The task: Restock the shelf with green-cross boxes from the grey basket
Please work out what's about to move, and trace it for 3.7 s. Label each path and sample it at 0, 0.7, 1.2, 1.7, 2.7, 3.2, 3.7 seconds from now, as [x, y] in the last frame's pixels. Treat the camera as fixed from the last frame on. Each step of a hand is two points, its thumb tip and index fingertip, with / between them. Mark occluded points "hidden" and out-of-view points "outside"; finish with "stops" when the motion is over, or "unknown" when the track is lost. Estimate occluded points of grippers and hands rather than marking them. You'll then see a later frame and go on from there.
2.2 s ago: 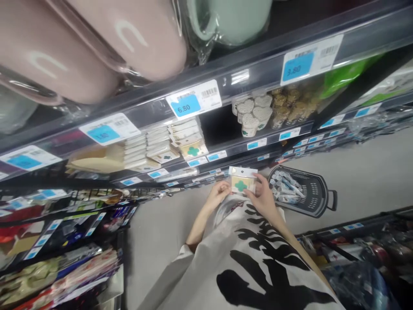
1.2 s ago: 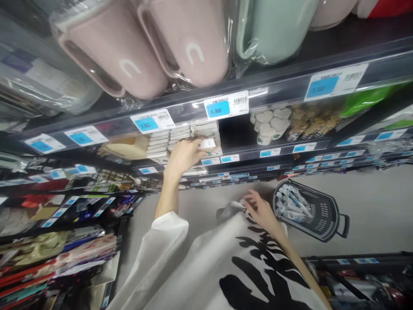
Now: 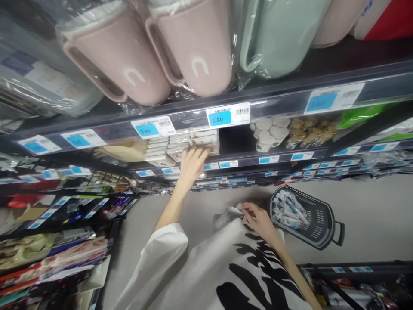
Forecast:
left hand: [205, 157]/[210, 150] [208, 154]/[213, 136] [209, 157]/[212, 135] [206, 163]/[219, 149] [188, 166]/[180, 154] [199, 176]/[197, 163] unknown
right hand: [245, 211]/[242, 207] [244, 214]/[240, 211] [243, 216]/[239, 212] [244, 214]/[241, 207] [208, 163]/[220, 140] [209, 164]/[220, 143] [249, 216]/[246, 212]

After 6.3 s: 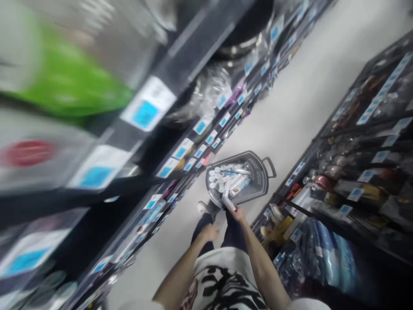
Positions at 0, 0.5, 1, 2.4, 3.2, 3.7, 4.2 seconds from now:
white roll with blue label: hidden [211, 226] [167, 273] outside [98, 307] [102, 303] outside
left hand: [222, 233]/[221, 227] [172, 260]/[175, 256] [144, 302]/[151, 269] outside/[140, 295] outside outside outside

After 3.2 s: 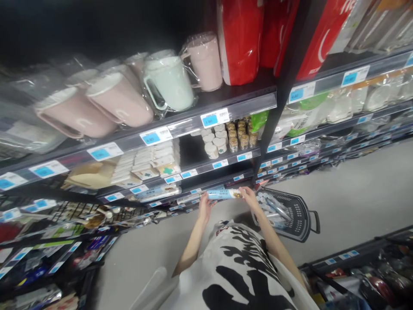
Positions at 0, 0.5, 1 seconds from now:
left hand: [208, 194]/[208, 193] [209, 195]/[209, 192] [198, 192]/[202, 196]
right hand: [240, 188]/[239, 190] [242, 189]/[241, 190] [239, 205]/[234, 194]

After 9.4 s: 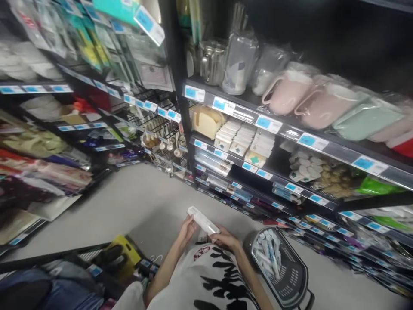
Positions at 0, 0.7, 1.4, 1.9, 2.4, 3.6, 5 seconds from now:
white roll with blue label: [203, 222] [203, 214] [206, 221] [207, 220] [226, 219] [281, 206] [283, 199]
left hand: [195, 215]/[194, 214] [194, 209]/[194, 207] [194, 208]/[192, 205] [195, 208]/[193, 206] [215, 204]/[211, 202] [272, 202]/[269, 199] [280, 196]/[277, 192]
right hand: [208, 233]/[210, 227] [221, 217]/[217, 222] [223, 220]/[219, 227] [224, 221]/[223, 225] [237, 233]/[239, 222] [312, 248]/[306, 248] [316, 255]/[310, 255]

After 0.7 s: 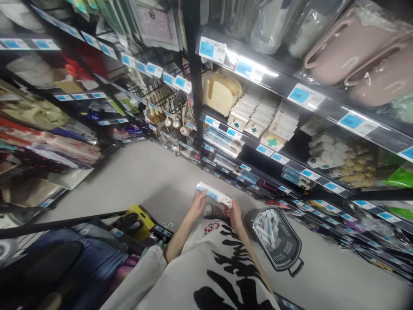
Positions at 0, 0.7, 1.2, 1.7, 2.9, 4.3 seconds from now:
white roll with blue label: [214, 195] [217, 201] [218, 200] [236, 200] [290, 191] [292, 184]
left hand: [206, 190]/[205, 187] [205, 188]/[203, 185] [206, 188]/[203, 186] [226, 186]/[221, 183] [282, 187]/[279, 183] [290, 182]/[288, 177]
right hand: [233, 199]/[227, 202] [234, 201]/[229, 207] [235, 202]/[233, 205] [247, 213]/[249, 204] [317, 231]/[310, 229] [319, 236]/[312, 236]

